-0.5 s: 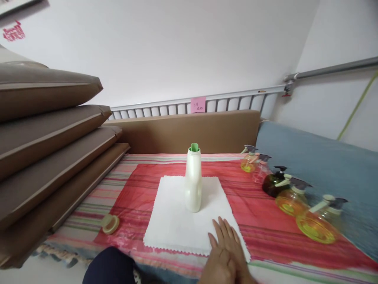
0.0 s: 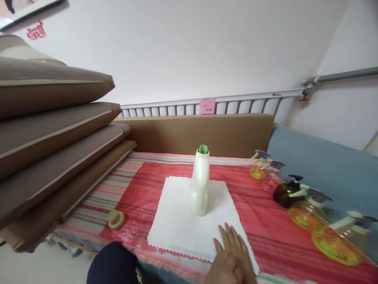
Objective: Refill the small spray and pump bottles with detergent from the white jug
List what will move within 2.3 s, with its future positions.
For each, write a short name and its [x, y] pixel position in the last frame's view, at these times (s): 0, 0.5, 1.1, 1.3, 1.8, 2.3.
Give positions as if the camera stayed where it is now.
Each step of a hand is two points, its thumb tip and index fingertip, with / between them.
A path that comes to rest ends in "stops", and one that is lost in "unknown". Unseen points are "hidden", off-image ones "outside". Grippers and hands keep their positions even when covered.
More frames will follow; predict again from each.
right hand: [218, 242]/[220, 228] [219, 242]/[220, 228] [217, 241]/[220, 227] [222, 242]/[225, 227] [237, 247]/[238, 232] [239, 236]/[232, 225]

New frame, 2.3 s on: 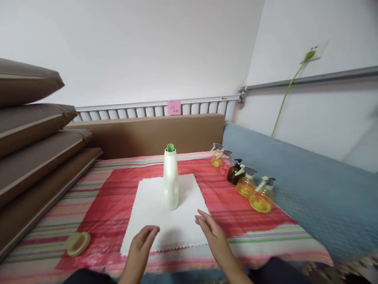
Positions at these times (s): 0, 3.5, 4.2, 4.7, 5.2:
white detergent jug with green spout: [171, 179] [169, 180] [166, 185] [163, 189] [171, 189]
left hand: [156, 228]/[158, 231] [169, 183]/[165, 182] unknown
right hand: [201, 218]/[197, 211] [241, 221]/[241, 232] [269, 206]/[274, 203] unknown

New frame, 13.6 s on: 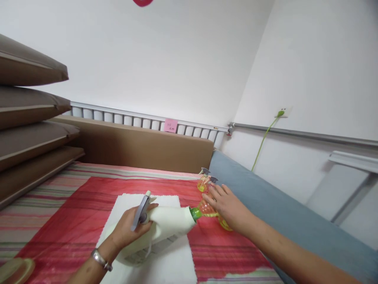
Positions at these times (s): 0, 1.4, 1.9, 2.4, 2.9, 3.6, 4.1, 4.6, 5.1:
white detergent jug with green spout: [157, 230] hidden [153, 208] [159, 206] stops
ribbed yellow spray bottle: [220, 216] [209, 210] [192, 241] [173, 274] [160, 274] [153, 272] [151, 278] [144, 283] [149, 274]
gray and pale green trigger spray head: [142, 211] hidden [119, 208] [113, 205] [100, 207] [129, 229] [145, 228] [150, 228] [147, 229]
right hand: [218, 207]/[203, 197] [210, 225]/[207, 196] unknown

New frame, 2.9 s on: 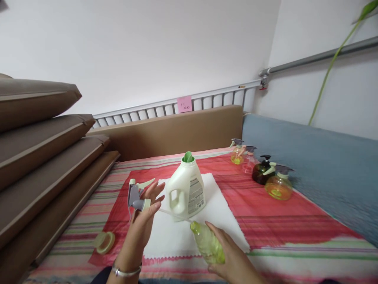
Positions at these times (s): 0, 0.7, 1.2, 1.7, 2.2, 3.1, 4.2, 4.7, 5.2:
ribbed yellow spray bottle: [208, 244] [199, 244] [198, 250] [193, 253] [195, 246] [193, 251] [190, 249] [186, 244] [184, 241]
gray and pale green trigger spray head: [135, 196] [164, 212] [179, 210] [184, 209] [180, 211] [170, 218] [168, 208] [167, 207] [167, 204]
left hand: [158, 201]/[157, 182] [185, 231]/[185, 201] [191, 229]/[194, 204] [186, 223]/[192, 217] [190, 232]/[185, 210] [181, 227]/[182, 214] [182, 227]/[187, 211] [178, 224]/[177, 207] [174, 219]/[174, 207]
right hand: [218, 266]/[206, 223] [210, 269]/[197, 220] [201, 273]/[194, 218] [192, 274]/[190, 220] [199, 273]/[193, 218] [193, 277]/[189, 219] [189, 277]/[186, 217] [185, 271]/[187, 218] [185, 268]/[187, 217]

